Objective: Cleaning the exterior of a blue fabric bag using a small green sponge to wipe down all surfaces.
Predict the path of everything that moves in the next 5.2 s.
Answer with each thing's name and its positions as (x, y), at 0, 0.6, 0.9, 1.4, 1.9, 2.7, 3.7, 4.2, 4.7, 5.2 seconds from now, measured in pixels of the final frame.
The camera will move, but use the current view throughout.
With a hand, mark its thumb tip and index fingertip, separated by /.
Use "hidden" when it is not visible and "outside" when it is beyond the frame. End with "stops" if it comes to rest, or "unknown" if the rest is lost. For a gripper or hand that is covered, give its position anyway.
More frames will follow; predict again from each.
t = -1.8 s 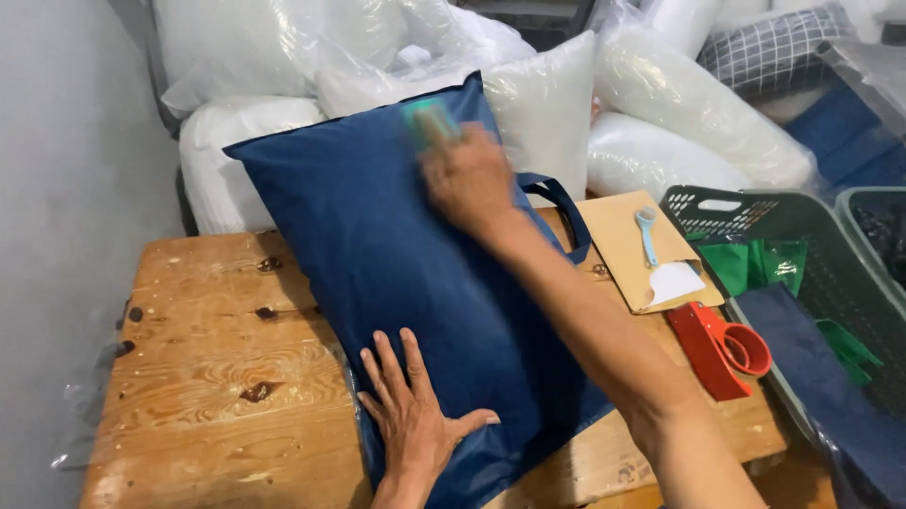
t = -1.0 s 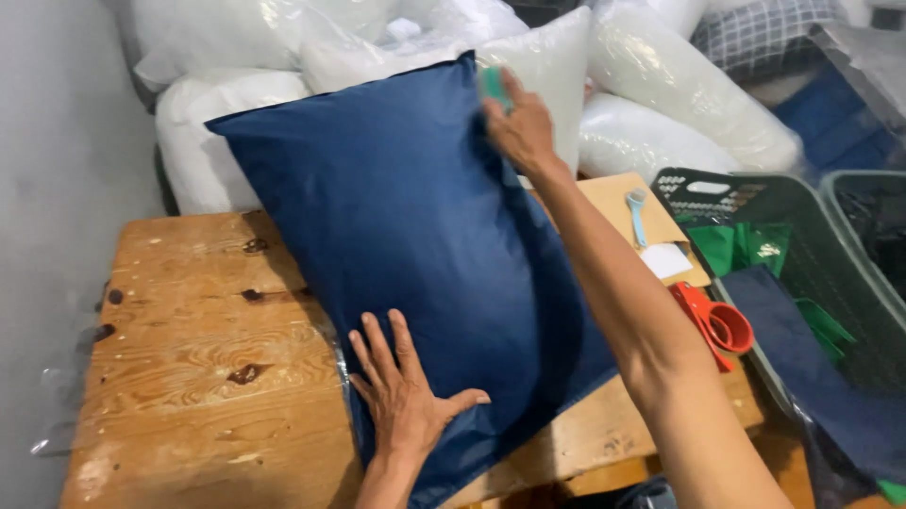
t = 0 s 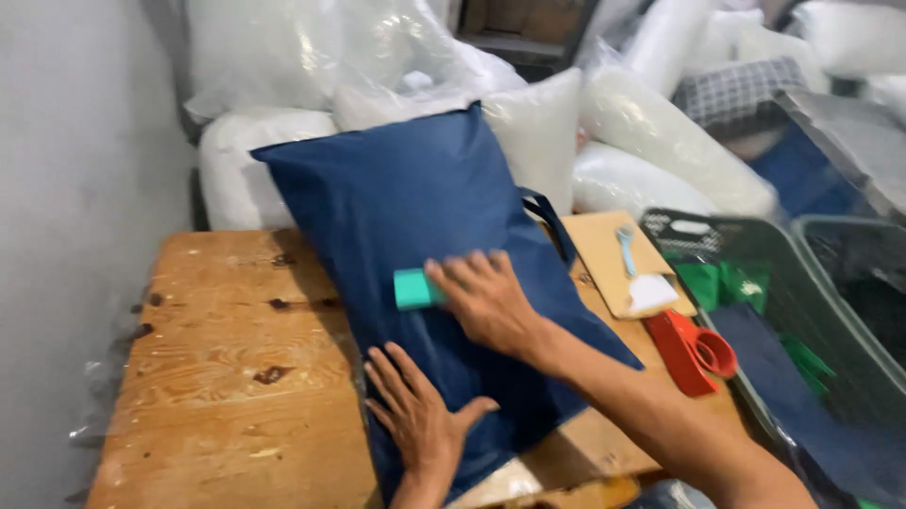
stuffed blue fabric bag: (436, 276) (417, 274) (437, 279) (409, 265) (385, 279) (395, 278) (405, 274) (405, 274) (415, 286) (400, 274)
small green scrubbing sponge: (419, 288) (371, 266) (434, 449) (530, 278) (495, 311) (543, 365) (590, 354) (602, 310) (551, 312) (489, 354)
left hand: (497, 400)/(391, 353) (473, 398)/(355, 347) (362, 341)/(325, 345) (403, 362)/(394, 358) (466, 311)/(448, 305) (475, 296)/(438, 227) (162, 355)/(172, 377) (179, 377)/(176, 398) (416, 299)/(401, 235) (422, 313)/(412, 254)
right hand: (440, 298)/(428, 262) (402, 276)/(375, 242) (454, 464)/(434, 423) (524, 297)/(542, 272) (505, 329)/(503, 295) (563, 384)/(551, 344) (591, 354)/(592, 357) (597, 325)/(612, 320) (555, 324)/(565, 295) (505, 360)/(492, 333)

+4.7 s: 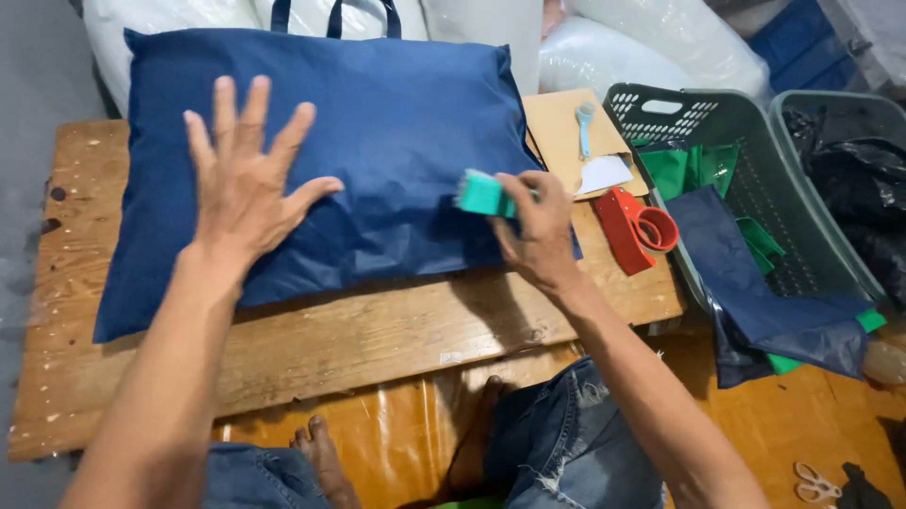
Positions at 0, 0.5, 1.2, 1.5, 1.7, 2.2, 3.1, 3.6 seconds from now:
stuffed blue fabric bag: (333, 170) (319, 159) (317, 165) (315, 165) (316, 168) (331, 154) (348, 183) (336, 170)
small green scrubbing sponge: (486, 195) (431, 246) (484, 240) (504, 273) (381, 213) (359, 281) (293, 350) (250, 353)
left hand: (336, 185)/(310, 109) (349, 202)/(332, 135) (360, 208)/(342, 142) (356, 206)/(339, 143) (350, 201)/(331, 139) (327, 197)/(276, 117) (264, 202)/(174, 161) (268, 205)/(196, 126)
right hand: (492, 210)/(499, 175) (448, 252)/(433, 225) (504, 232)/(480, 223) (532, 273)/(507, 254) (403, 228)/(394, 192) (380, 299)/(365, 268) (322, 363)/(307, 335) (267, 365)/(256, 344)

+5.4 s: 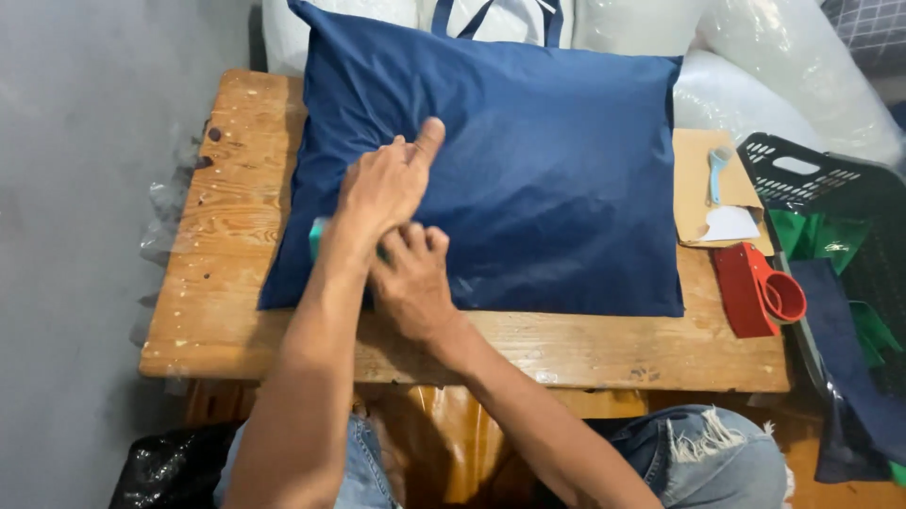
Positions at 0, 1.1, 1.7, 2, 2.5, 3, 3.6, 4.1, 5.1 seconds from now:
small green scrubbing sponge: (319, 236) (425, 325) (479, 319) (534, 232) (563, 275) (607, 315) (665, 255) (684, 250) (594, 210)
left hand: (439, 131)/(419, 152) (468, 208)/(415, 146) (463, 207)/(416, 137) (463, 209)/(416, 135) (463, 216)/(418, 140) (467, 215)/(415, 146) (475, 227)/(418, 144) (478, 227)/(418, 144) (453, 261)/(449, 299)
right hand: (361, 268)/(360, 265) (445, 338)/(435, 308) (500, 337)/(490, 308) (538, 251)/(539, 221) (580, 284)/(570, 258) (620, 330)/(616, 296) (648, 260)/(687, 229) (670, 258)/(698, 226) (592, 213)/(627, 183)

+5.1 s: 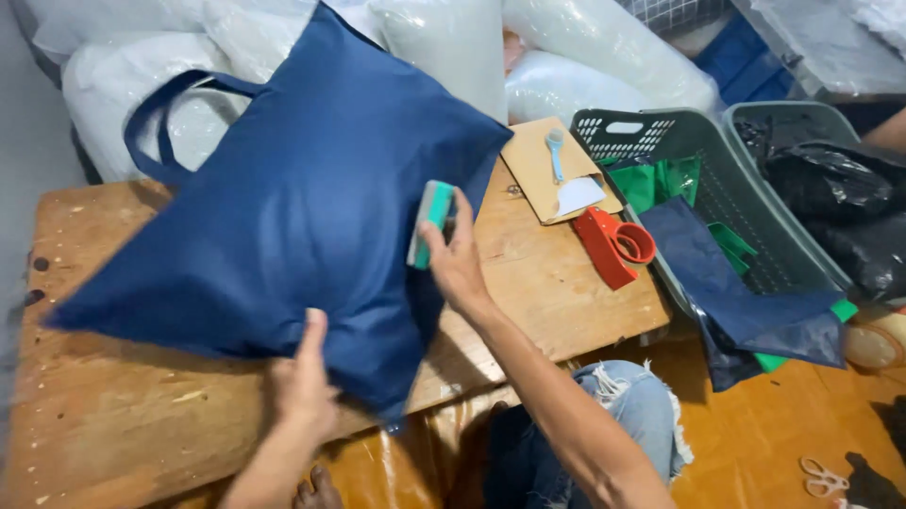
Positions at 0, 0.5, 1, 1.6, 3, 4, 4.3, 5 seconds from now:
stuffed blue fabric bag: (304, 226) (348, 189) (360, 175) (351, 192) (359, 199) (358, 195) (362, 205) (353, 207)
small green scrubbing sponge: (432, 222) (443, 167) (443, 160) (375, 274) (482, 297) (411, 323) (489, 353) (461, 288)
left hand: (311, 314)/(324, 350) (442, 294)/(432, 313) (312, 251)/(273, 237) (300, 271)/(254, 202) (382, 270)/(360, 201) (382, 281)/(357, 206) (385, 284)/(360, 207) (376, 273)/(352, 206)
right hand: (428, 225)/(453, 189) (441, 187)/(460, 152) (438, 169)/(449, 153) (380, 292)/(373, 256) (506, 298)/(482, 276) (428, 340)/(405, 313) (508, 359)/(483, 337) (482, 302)/(457, 267)

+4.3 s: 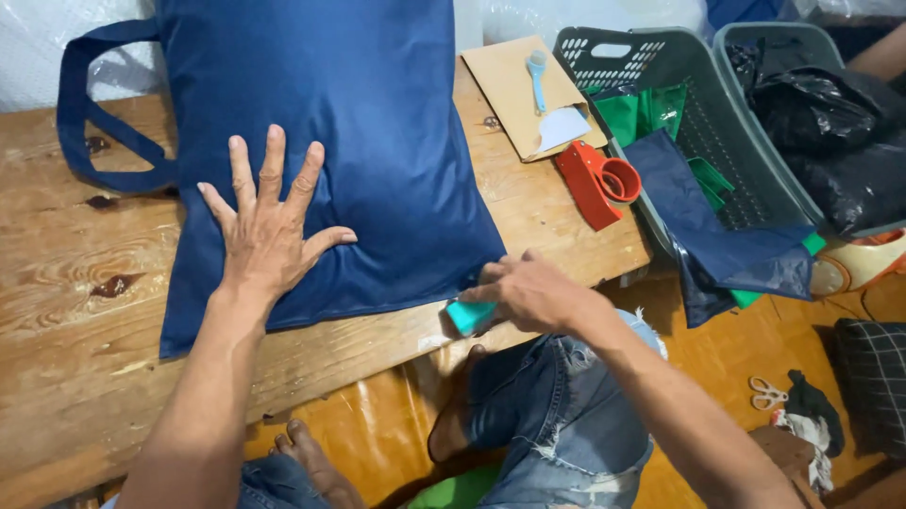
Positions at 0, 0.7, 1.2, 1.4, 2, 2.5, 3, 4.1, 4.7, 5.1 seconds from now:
stuffed blue fabric bag: (323, 148) (311, 151) (327, 151) (325, 147) (298, 148) (301, 151) (292, 156) (286, 144) (294, 151) (297, 149)
small green scrubbing sponge: (471, 312) (441, 246) (364, 332) (311, 258) (223, 322) (144, 332) (165, 230) (255, 297) (277, 259) (292, 331)
left hand: (354, 241)/(319, 151) (344, 230)/(311, 149) (302, 195)/(308, 158) (278, 160)/(310, 154) (368, 218)/(299, 162) (366, 216)/(298, 160) (370, 219)/(294, 166) (274, 148)/(281, 180) (262, 162)/(282, 158) (316, 219)/(284, 163)
right hand: (491, 318)/(464, 296) (465, 261)/(437, 223) (385, 337)/(358, 306) (326, 296)/(310, 253) (302, 395)/(287, 364) (149, 368)/(159, 316) (173, 266)/(177, 211) (239, 325)/(235, 306) (297, 272)/(275, 237) (319, 347)/(293, 315)

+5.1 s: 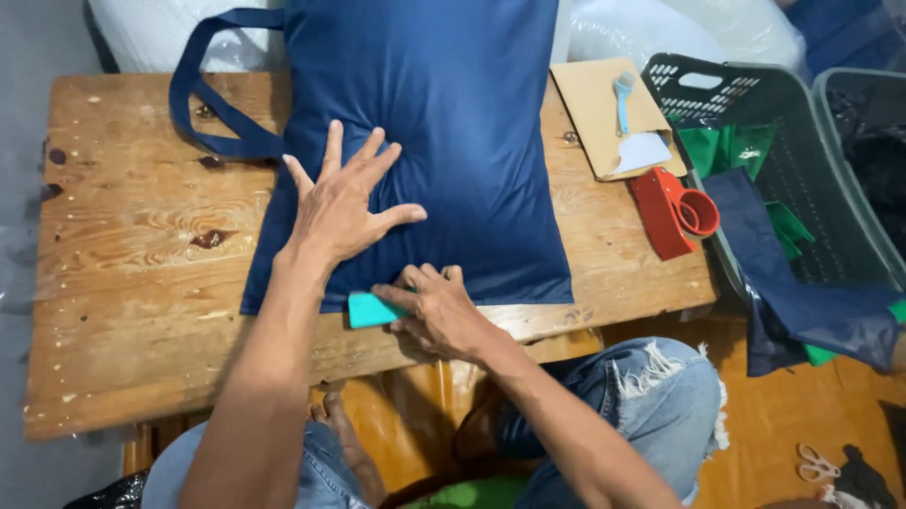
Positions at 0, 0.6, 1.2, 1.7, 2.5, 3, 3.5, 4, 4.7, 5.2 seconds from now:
stuffed blue fabric bag: (415, 141) (411, 151) (416, 143) (420, 141) (434, 130) (386, 161) (372, 153) (363, 147) (377, 148) (368, 143)
small green scrubbing sponge: (377, 308) (436, 282) (486, 280) (563, 215) (561, 224) (622, 51) (524, 176) (540, 267) (583, 214) (520, 212)
left hand: (420, 207)/(396, 153) (411, 210)/(398, 152) (416, 210)/(403, 149) (427, 214)/(408, 152) (359, 174)/(335, 205) (471, 275)/(486, 296) (448, 213)/(431, 179) (416, 218)/(377, 127) (419, 220)/(385, 129) (414, 216)/(375, 128)
right hand: (397, 327)/(380, 294) (446, 304)/(437, 274) (501, 283)/(489, 263) (546, 237)/(567, 206) (559, 228)/(558, 223) (604, 86)/(638, 45) (524, 202)/(534, 160) (562, 274)/(542, 249) (578, 224)/(599, 208) (541, 215)/(538, 192)

